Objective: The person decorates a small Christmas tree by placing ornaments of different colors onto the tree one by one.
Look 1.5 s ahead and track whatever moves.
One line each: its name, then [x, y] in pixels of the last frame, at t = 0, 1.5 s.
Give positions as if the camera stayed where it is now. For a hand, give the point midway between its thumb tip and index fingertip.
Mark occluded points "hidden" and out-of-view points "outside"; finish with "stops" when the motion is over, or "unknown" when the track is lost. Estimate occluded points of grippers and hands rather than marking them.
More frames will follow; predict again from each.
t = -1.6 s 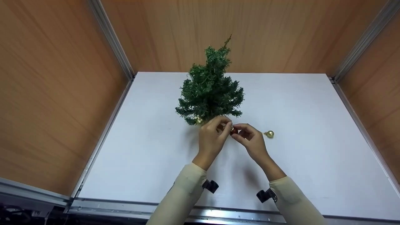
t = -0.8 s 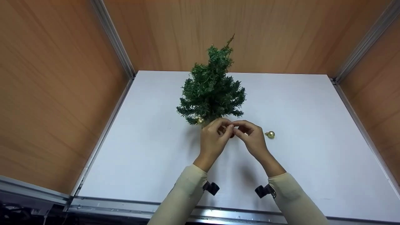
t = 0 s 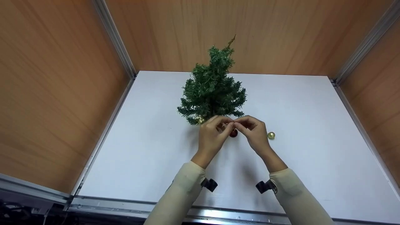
red ball ornament: [234, 133] [231, 111]
left hand: [230, 122] [226, 100]
right hand: [231, 123] [231, 100]

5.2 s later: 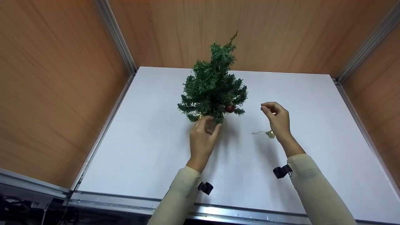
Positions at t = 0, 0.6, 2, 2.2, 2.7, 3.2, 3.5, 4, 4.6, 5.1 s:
right hand: [259, 106] [268, 114] [270, 130] [271, 131] stops

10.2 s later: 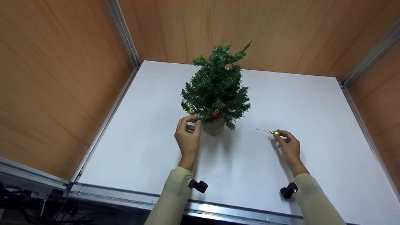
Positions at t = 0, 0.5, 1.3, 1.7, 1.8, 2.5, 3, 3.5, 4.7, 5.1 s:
gold ball ornament: [276, 133] [277, 131] [277, 127] [277, 126] [278, 126] [277, 125] [277, 126] [273, 125] [265, 125] [261, 127]
left hand: [195, 119] [195, 119] [193, 119] [193, 120] [193, 120] [193, 120] [195, 120] [194, 122] [217, 125] [229, 129]
right hand: [273, 133] [274, 131] [274, 126] [275, 125] [275, 125] [275, 125] [275, 125] [272, 125] [262, 124] [257, 125]

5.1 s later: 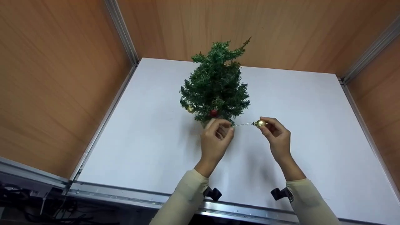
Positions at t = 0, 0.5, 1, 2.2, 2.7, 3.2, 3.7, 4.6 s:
gold ball ornament: [261, 124] [256, 125] [254, 126] [250, 130] [247, 134] [243, 138] [241, 141] [238, 137]
left hand: [229, 126] [238, 126] [240, 127] [239, 124] [239, 124] [239, 125] [240, 127] [238, 123]
right hand: [257, 123] [252, 124] [250, 124] [248, 129] [243, 134] [239, 138] [240, 132] [237, 126]

